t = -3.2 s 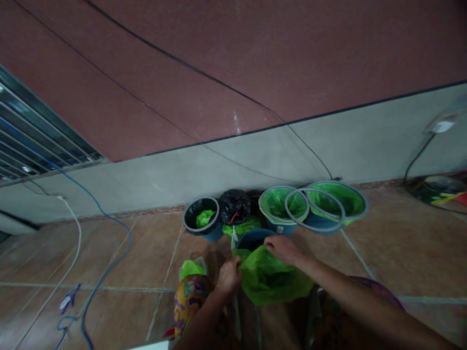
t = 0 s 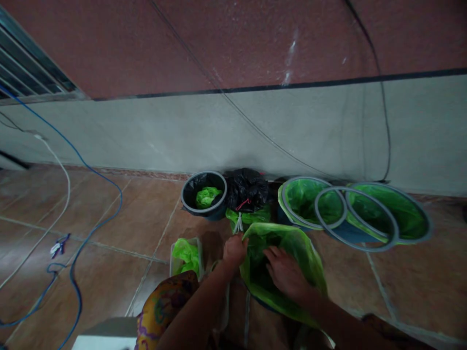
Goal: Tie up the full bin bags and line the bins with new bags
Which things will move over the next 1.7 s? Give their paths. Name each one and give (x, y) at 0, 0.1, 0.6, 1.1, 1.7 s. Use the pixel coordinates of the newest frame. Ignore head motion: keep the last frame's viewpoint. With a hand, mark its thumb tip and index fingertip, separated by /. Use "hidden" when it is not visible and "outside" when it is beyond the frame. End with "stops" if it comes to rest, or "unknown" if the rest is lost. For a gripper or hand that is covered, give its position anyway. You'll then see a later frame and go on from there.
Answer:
green plastic bin bag: (283, 270) (284, 269) (272, 267) (279, 275) (280, 272)
left hand: (246, 240)/(243, 240) (246, 239)/(243, 241) (247, 239)/(246, 241) (250, 244)/(243, 235) (255, 227)/(256, 229)

